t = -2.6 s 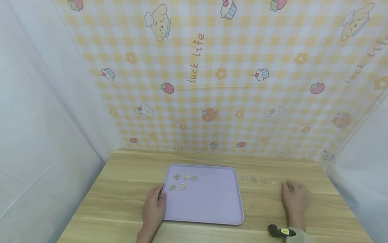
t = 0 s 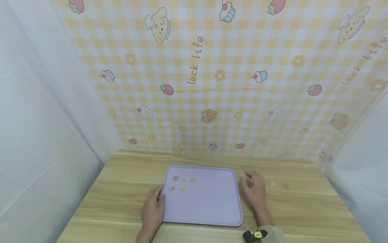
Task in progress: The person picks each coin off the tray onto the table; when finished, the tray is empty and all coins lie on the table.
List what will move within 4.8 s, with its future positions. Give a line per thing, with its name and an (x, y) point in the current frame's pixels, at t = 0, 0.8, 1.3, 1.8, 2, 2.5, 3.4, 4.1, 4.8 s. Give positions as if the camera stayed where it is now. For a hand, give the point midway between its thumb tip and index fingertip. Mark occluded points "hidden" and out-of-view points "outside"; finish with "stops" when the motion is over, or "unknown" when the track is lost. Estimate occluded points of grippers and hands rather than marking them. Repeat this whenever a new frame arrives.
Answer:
right hand: (242, 177) (229, 179) (223, 181) (217, 181) (213, 183) (200, 183) (190, 183) (192, 184) (194, 183)

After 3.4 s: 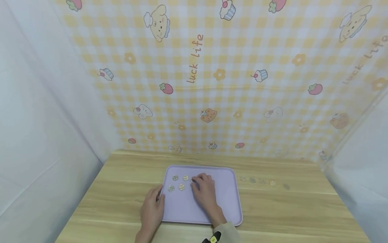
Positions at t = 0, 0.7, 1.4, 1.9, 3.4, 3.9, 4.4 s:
silver coin: (193, 180) (195, 181) (196, 181) (195, 182) (193, 183) (206, 182) (224, 178)
right hand: (189, 183) (192, 183) (193, 183) (192, 185) (192, 185) (206, 184) (224, 180)

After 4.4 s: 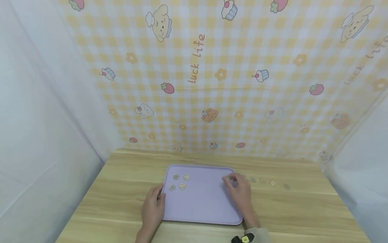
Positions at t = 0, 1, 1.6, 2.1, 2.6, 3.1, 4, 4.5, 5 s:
silver coin: (224, 178) (238, 182) (243, 186) (243, 187) (245, 189) hidden hidden (245, 190) (245, 190)
right hand: (224, 180) (238, 184) (243, 188) (241, 190) (243, 187) (244, 184) (222, 183) (202, 183) (184, 182)

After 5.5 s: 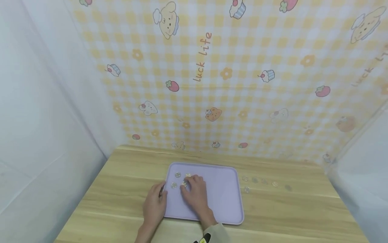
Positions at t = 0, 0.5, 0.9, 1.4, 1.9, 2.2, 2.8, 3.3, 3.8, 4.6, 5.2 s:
pale gold coin: (184, 184) (185, 184) (185, 183) (185, 183) (185, 185) (183, 186) (182, 186) (184, 186) (196, 183) (225, 183) (252, 188)
right hand: (181, 184) (182, 185) (182, 185) (181, 185) (182, 187) (182, 188) (181, 188) (183, 187) (194, 184) (224, 186) (248, 187)

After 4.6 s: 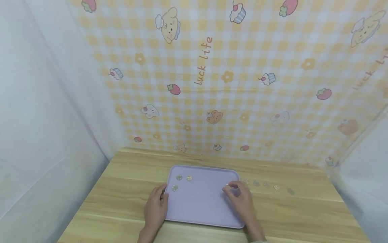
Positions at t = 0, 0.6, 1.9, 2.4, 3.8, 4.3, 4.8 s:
pale gold coin: (227, 186) (253, 191) (256, 193) stops
right hand: (225, 189) (250, 190) (256, 194) (256, 194) (258, 193) (247, 193) (227, 191)

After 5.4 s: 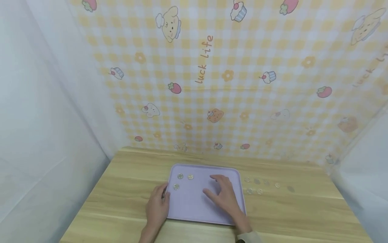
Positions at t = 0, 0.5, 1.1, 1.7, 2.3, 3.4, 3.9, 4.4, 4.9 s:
right hand: (205, 185) (186, 180) (185, 175) (187, 178) (189, 176) (189, 177) (189, 180) (187, 179) (186, 179)

